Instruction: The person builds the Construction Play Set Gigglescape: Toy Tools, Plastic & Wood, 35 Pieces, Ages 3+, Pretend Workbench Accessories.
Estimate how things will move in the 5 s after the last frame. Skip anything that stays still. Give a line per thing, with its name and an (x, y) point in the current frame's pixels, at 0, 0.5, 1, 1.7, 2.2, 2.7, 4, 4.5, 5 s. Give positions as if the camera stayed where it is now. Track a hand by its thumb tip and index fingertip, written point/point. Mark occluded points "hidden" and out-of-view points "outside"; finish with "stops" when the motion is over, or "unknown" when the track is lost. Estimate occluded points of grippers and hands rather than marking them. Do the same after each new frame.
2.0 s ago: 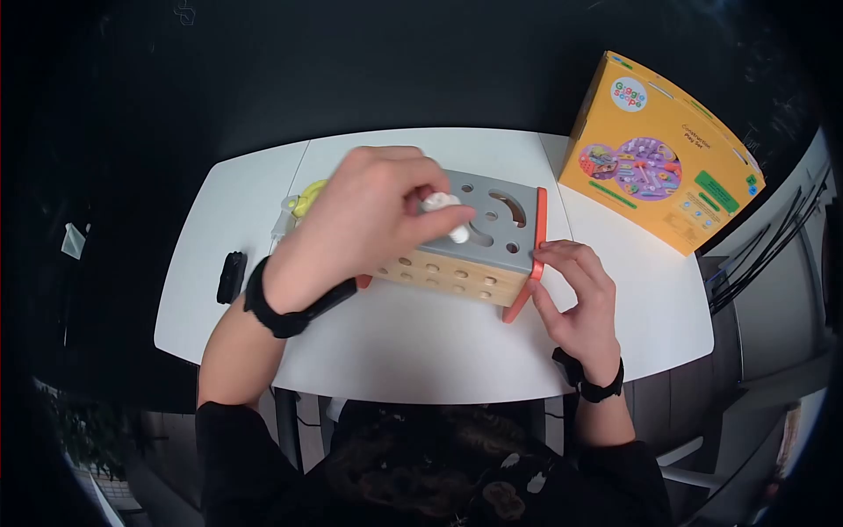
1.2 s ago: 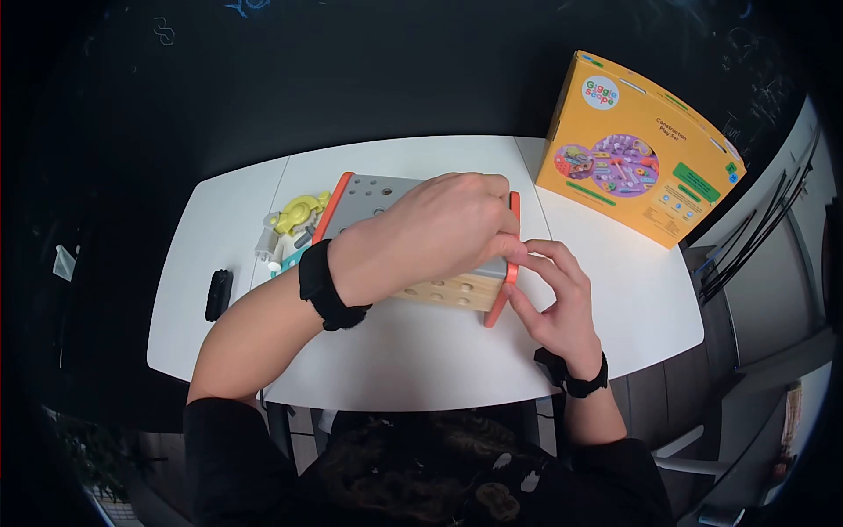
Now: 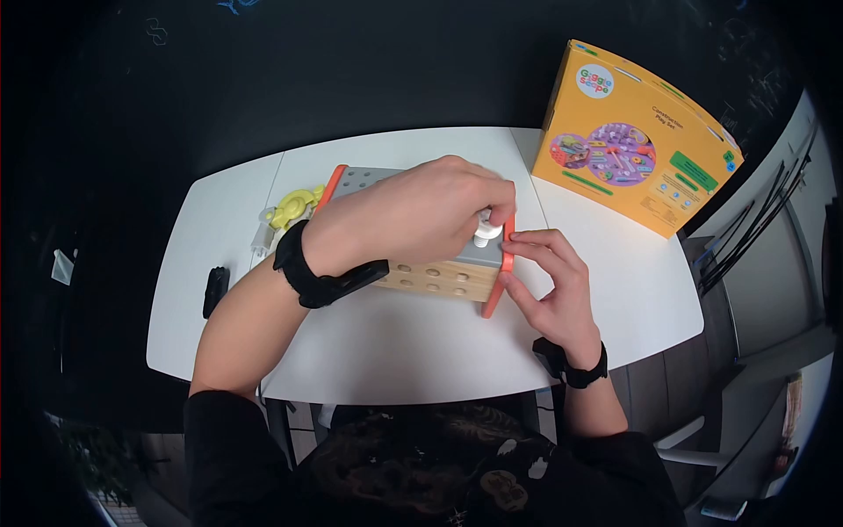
left hand: (486, 221)/(484, 218) (478, 219)/(483, 215) (485, 222)/(492, 215) (480, 233)/(501, 224) (482, 227)/(486, 219) (489, 222)/(481, 212) (493, 231)/(486, 219) (492, 225)/(489, 216) (496, 229)/(495, 220)

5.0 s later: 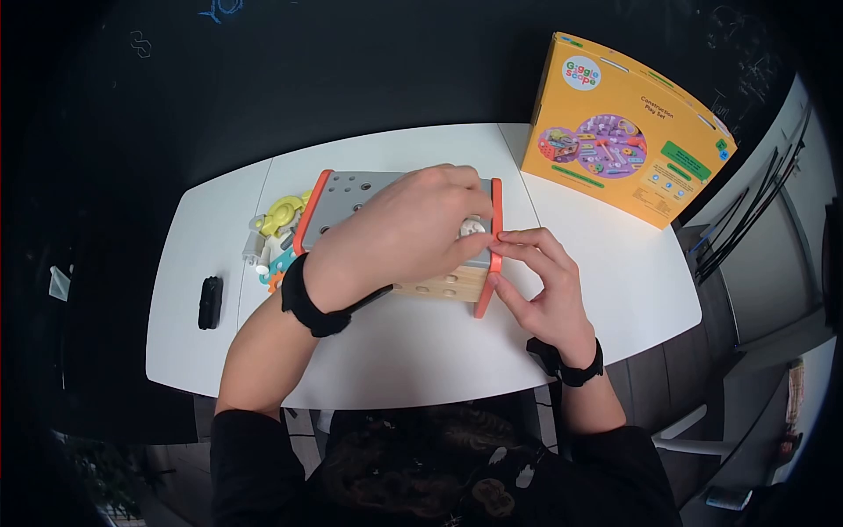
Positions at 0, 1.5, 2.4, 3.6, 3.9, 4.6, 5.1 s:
left hand: (481, 231)/(479, 221) (470, 235)/(478, 230) (468, 231)/(470, 219) (470, 243)/(463, 231) (459, 245)/(468, 238) (278, 201)/(277, 198) (290, 238)/(290, 227)

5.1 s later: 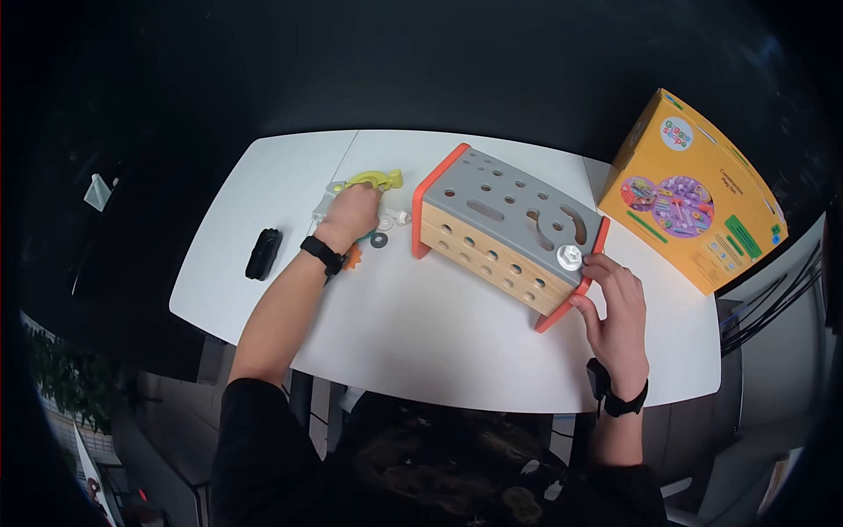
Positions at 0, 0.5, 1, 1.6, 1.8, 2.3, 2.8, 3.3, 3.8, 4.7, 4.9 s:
wooden toy toolbox with orange ends: (506, 232) (509, 234) (509, 234) (511, 233) (511, 232) (537, 236) (544, 237) (540, 234) (531, 257) (519, 255) (522, 258)
gray toy bolt: (377, 204) (384, 194) (499, 275) (512, 274) (513, 269) (505, 247) stops
left hand: (368, 212)/(370, 202) (386, 203)/(387, 185) (477, 293)/(487, 286) (498, 282)/(510, 276) (503, 280)/(517, 269) (449, 280)/(489, 244) (457, 251)/(504, 253) (449, 239)/(485, 225) (440, 248)/(454, 219) (441, 279)/(438, 274) (446, 305)/(446, 295)
right hand: (570, 295)/(588, 269) (575, 294)/(586, 269) (573, 297)/(588, 270) (574, 298)/(587, 273) (574, 298)/(588, 272) (614, 280)/(632, 250) (589, 318)/(598, 288) (621, 273)/(627, 244) (633, 214)/(624, 203) (591, 190)/(585, 171) (578, 183)/(569, 167)

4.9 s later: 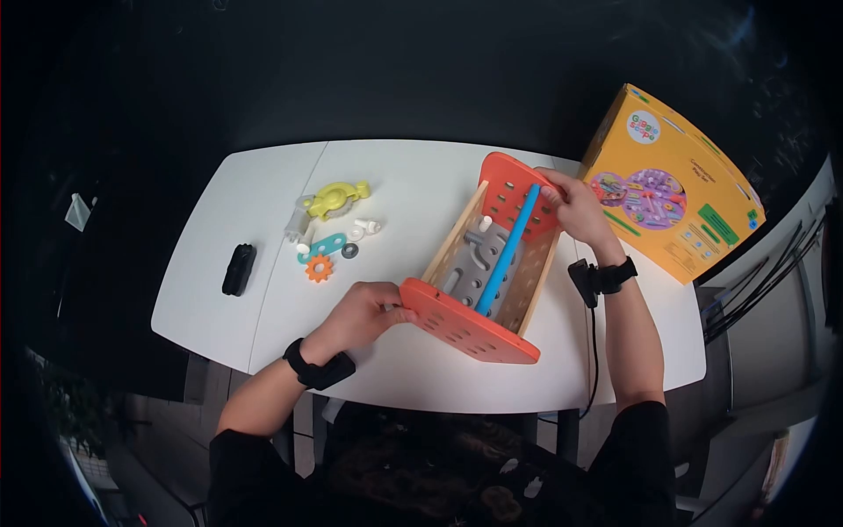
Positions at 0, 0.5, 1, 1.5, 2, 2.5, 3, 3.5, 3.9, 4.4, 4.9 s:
wooden toy toolbox with orange ends: (490, 261) (493, 269) stops
gray toy nut: (349, 250) (349, 250) (358, 252) (446, 231) (474, 207) (528, 199) (503, 234) (486, 257) stops
left hand: (416, 312)/(415, 302) (389, 309)/(392, 297) (349, 252)/(353, 248) (435, 238)/(434, 216) (472, 220)/(459, 200) (472, 221)/(460, 207) (466, 238)/(446, 238) (465, 241)/(446, 243) stops
right hand: (543, 183)/(534, 168) (532, 187)/(522, 172) (514, 195)/(506, 177) (473, 240)/(467, 207) (481, 216)/(473, 188) (531, 198)/(534, 179) (511, 242)/(513, 235) (486, 243)/(488, 240) (479, 249)/(483, 247) stops

